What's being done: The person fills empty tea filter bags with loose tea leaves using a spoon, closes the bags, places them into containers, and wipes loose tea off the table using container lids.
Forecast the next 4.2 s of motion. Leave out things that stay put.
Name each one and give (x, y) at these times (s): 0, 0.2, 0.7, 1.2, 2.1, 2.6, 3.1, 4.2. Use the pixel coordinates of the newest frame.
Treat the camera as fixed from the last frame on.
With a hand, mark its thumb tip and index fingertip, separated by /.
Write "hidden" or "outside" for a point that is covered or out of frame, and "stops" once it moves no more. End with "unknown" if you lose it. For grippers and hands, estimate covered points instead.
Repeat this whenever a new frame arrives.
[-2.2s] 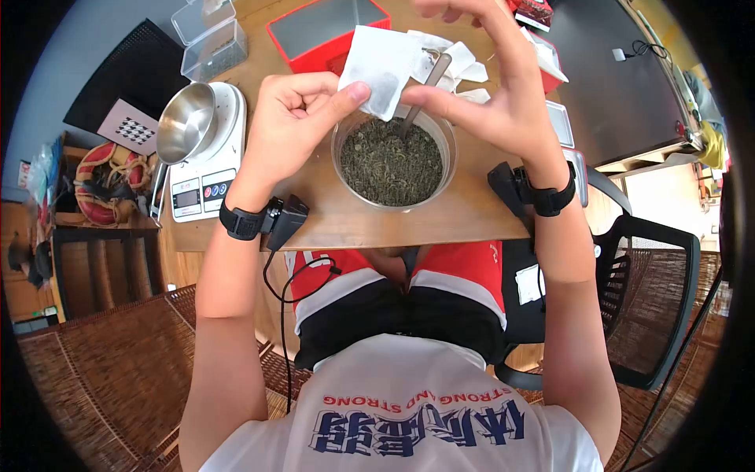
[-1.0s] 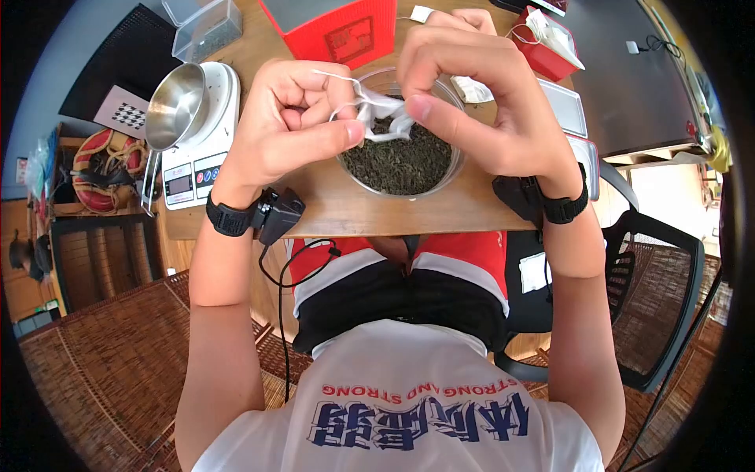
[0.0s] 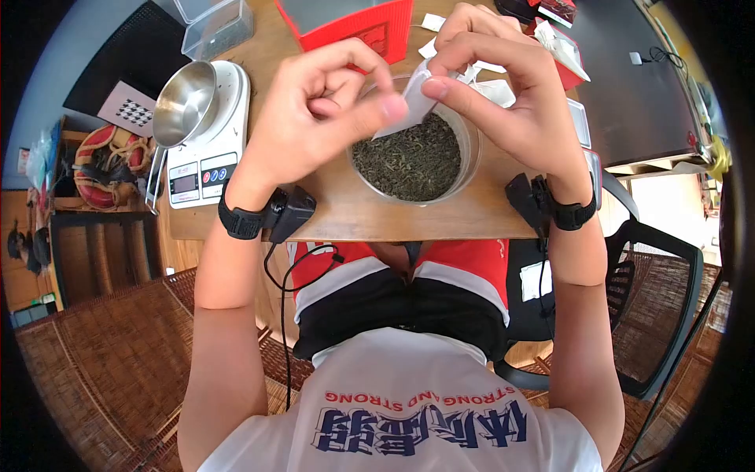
white drawstring tea filter bag: (409, 101) (409, 90) (402, 72) (391, 77) (375, 108) (390, 100) (406, 95) (624, 11)
left hand: (401, 111)/(387, 97) (404, 131)/(394, 107) (397, 108)/(383, 108) (406, 131)/(400, 37) (390, 142)/(386, 100) (378, 105)/(394, 87) (387, 94)/(376, 102) (370, 70)/(386, 86)
right hand: (431, 88)/(440, 82) (443, 62)/(448, 60) (445, 48)/(438, 43) (442, 42)/(429, 46) (413, 168)/(417, 108) (420, 129)/(422, 76) (424, 103)/(435, 85) (621, 15)/(621, 10)

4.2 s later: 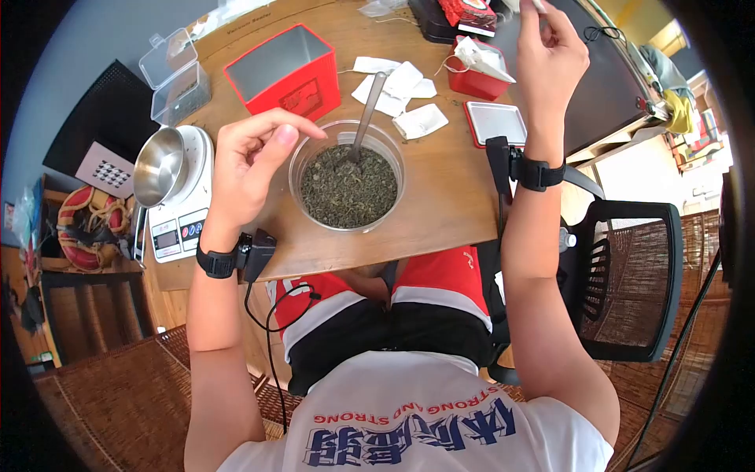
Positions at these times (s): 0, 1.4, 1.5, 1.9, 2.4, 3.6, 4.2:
white drawstring tea filter bag: (527, 5) (476, 54) (474, 54) (484, 58) stops
left hand: (297, 128)/(316, 137) (220, 99)/(235, 91) (209, 96)/(218, 79) (229, 91)/(234, 75) (269, 96)/(226, 63) (274, 113)/(216, 64) (282, 119)/(224, 55)
right hand: (524, 10)/(525, 4) (496, 80)/(480, 69) (495, 74)/(479, 64) (398, 82)/(390, 71) (406, 49)/(391, 40) (310, 76)/(299, 88) (315, 78)/(301, 88)

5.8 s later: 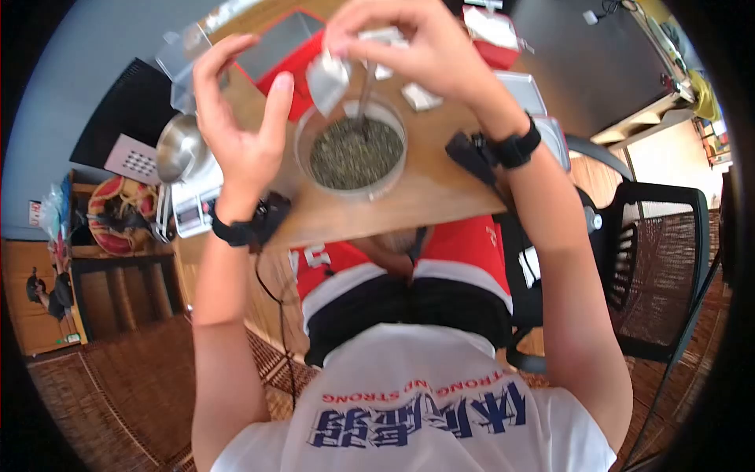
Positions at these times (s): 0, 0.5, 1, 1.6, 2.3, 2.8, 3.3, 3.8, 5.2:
white drawstring tea filter bag: (327, 83) (328, 62) (322, 77) (315, 84) (308, 92) (322, 88) (317, 97) hidden (312, 130)
left hand: (282, 75)/(244, 37) (317, 54)/(313, 74) (302, 65)/(307, 67) (309, 70)/(311, 81) (307, 73)/(311, 88) (317, 69)/(312, 47) (302, 56)/(305, 50) (301, 54)/(301, 49) (308, 68)/(304, 69)
right hand: (346, 55)/(342, 49) (341, 47)/(333, 38) (324, 64)/(319, 17) (328, 71)/(323, 32) (335, 82)/(321, 69) (331, 69)/(328, 56) (329, 73)/(332, 61) (327, 72)/(333, 64) (350, 28)/(363, 27)

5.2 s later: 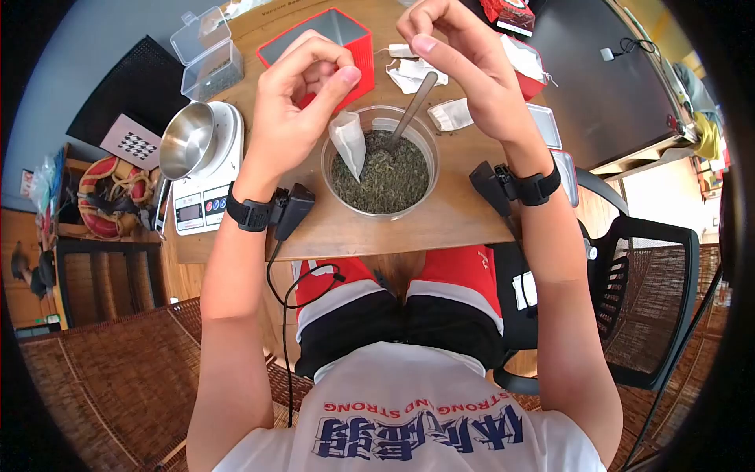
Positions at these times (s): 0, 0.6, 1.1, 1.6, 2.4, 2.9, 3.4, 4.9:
white drawstring tea filter bag: (348, 143) (352, 146) (384, 87) (364, 102) (359, 112) (359, 111) (360, 111) (359, 127)
left hand: (353, 76)/(348, 76) (322, 60)/(340, 87) (391, 125)/(382, 85) (340, 100)/(367, 76) (333, 109)/(357, 91) (334, 109)/(356, 91) (331, 111)/(357, 91) (355, 118)/(363, 96)
right hand: (420, 47)/(429, 47) (380, 131)/(372, 125) (421, 63)/(426, 56) (431, 70)/(426, 57) outside outside outside (397, 283)/(438, 260)

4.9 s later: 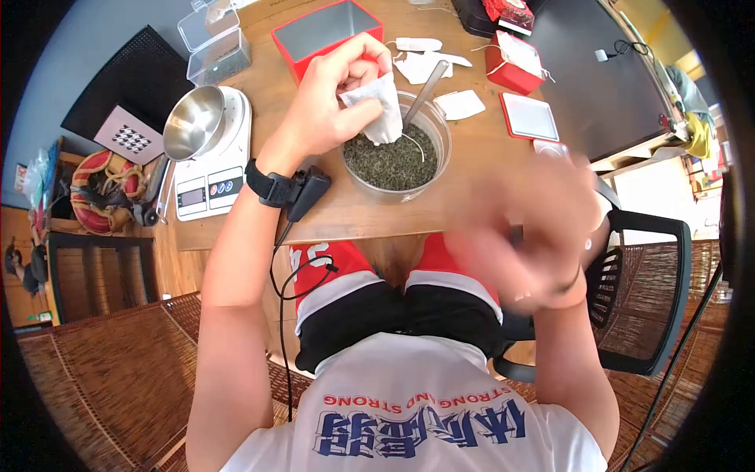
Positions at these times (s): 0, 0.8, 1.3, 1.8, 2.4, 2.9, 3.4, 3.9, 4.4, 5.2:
white drawstring tea filter bag: (376, 109) (388, 70) (388, 80) (390, 85) (383, 86) (402, 58) (520, 53) (513, 50) (522, 56) (522, 56)
left hand: (373, 100)/(382, 79) (360, 74)/(362, 31) (371, 81)/(356, 28) (379, 91)/(365, 43) (365, 83)/(353, 37) (366, 65)/(350, 44) (360, 70)/(351, 61) (342, 55)/(351, 52) (293, 99)/(293, 90) unknown
right hand: (434, 239)/(470, 220) (414, 79)/(413, 75) (416, 85)/(422, 84) (416, 88)/(417, 80) (411, 79)/(414, 81) (437, 40)/(442, 58) (545, 45)/(542, 42) (527, 36)/(525, 34) (664, 90)/(643, 65) unknown

